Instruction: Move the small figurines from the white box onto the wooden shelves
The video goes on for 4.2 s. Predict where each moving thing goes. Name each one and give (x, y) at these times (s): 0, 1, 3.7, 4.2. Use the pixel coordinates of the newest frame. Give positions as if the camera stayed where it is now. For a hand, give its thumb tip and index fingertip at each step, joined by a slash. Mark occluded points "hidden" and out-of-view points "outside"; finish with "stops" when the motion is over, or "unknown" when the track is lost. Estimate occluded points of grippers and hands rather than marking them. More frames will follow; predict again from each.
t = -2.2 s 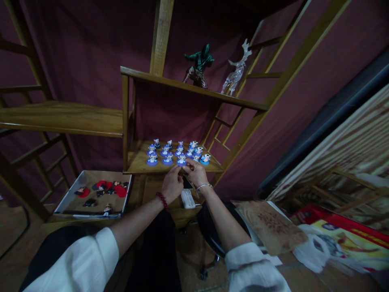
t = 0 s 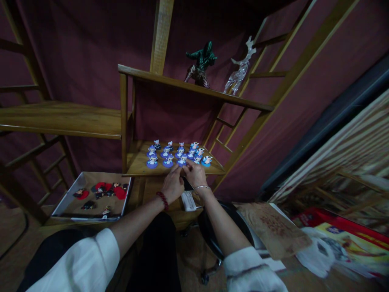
left hand: (180, 179)/(184, 167) (179, 184)/(183, 172) (239, 254)/(255, 269) (179, 149)/(180, 146)
right hand: (184, 166)/(184, 162) (186, 167)/(185, 161) (186, 161)/(179, 157) (190, 142)/(185, 138)

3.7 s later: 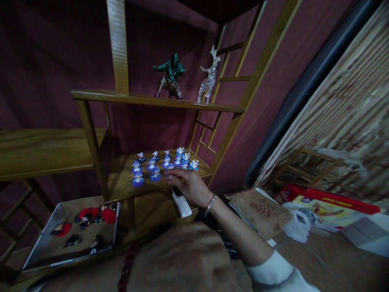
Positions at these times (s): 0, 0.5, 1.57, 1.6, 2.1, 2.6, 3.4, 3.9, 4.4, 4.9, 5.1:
left hand: (230, 290)/outside (163, 162)/(164, 157) (159, 158)/(159, 154) (159, 158)/(159, 155) (158, 158)/(158, 156) (159, 155)/(161, 153) (157, 157)/(158, 155) (155, 154)/(155, 152) (144, 159)/(145, 157) (143, 156)/(146, 152) (143, 155)/(146, 152)
right hand: (170, 177)/(162, 174) (174, 152)/(168, 148) (170, 155)/(165, 152) (170, 155)/(166, 152) (171, 154)/(167, 152) (171, 152)/(168, 151) (170, 154)/(168, 151) (170, 151)/(166, 146) (160, 153)/(155, 150) stops

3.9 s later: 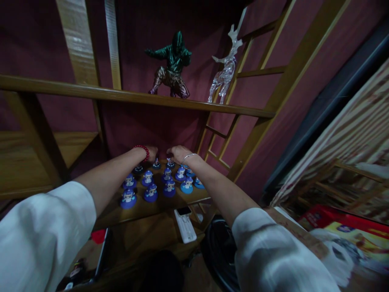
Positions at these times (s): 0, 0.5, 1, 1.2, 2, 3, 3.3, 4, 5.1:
left hand: (152, 164)/(153, 161) (138, 170)/(140, 167) (137, 166)/(142, 161) (138, 165)/(142, 160) (143, 156)/(144, 150) (109, 216)/(112, 189) (111, 197)/(115, 180) (113, 193)/(118, 175) (145, 221)/(154, 203)
right hand: (170, 161)/(167, 154) (158, 163)/(153, 159) (157, 163)/(152, 161) (157, 165)/(152, 162) (153, 156)/(149, 150) (113, 214)/(127, 185) (114, 206)/(126, 181) (114, 214)/(127, 185) (150, 198)/(155, 179)

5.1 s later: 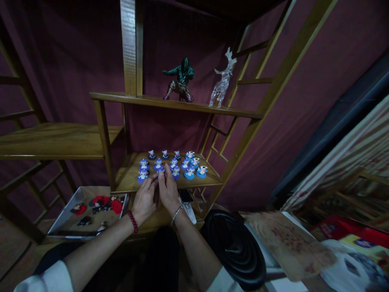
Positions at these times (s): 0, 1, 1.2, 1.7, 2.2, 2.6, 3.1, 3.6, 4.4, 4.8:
left hand: (156, 190)/(164, 179) (153, 193)/(160, 177) (153, 192)/(159, 178) (153, 192)/(160, 178) (153, 193)/(161, 178) (154, 191)/(161, 179) (166, 204)/(177, 190) (172, 198)/(179, 183) (174, 196)/(180, 179) (172, 196)/(180, 179)
right hand: (161, 174)/(165, 163) (163, 160)/(165, 153) (164, 160)/(165, 153) (163, 161)/(164, 154) (162, 161)/(164, 155) (166, 172)/(167, 161) (184, 178)/(183, 167) (183, 165)/(180, 159) (182, 159)/(180, 154) (176, 160)/(171, 153)

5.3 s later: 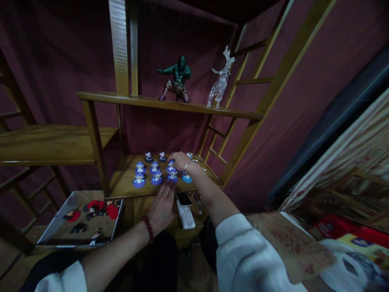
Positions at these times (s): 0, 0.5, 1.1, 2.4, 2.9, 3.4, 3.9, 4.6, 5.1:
right hand: (173, 164)/(167, 161) (169, 163)/(163, 160) (168, 163)/(162, 159) (174, 176)/(168, 172) (168, 164)/(165, 158) (155, 168)/(150, 160) (154, 166)/(150, 161) (150, 163)/(146, 156) (139, 169)/(136, 163)

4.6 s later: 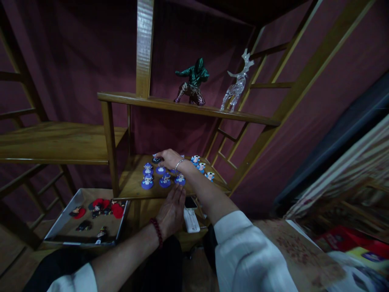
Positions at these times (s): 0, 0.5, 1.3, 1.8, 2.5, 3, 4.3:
right hand: (159, 165)/(154, 158) (148, 171)/(144, 164) (145, 171)/(142, 166) (165, 157)/(162, 153) (207, 173)/(203, 170) (197, 166)/(193, 162) (189, 168)/(187, 163)

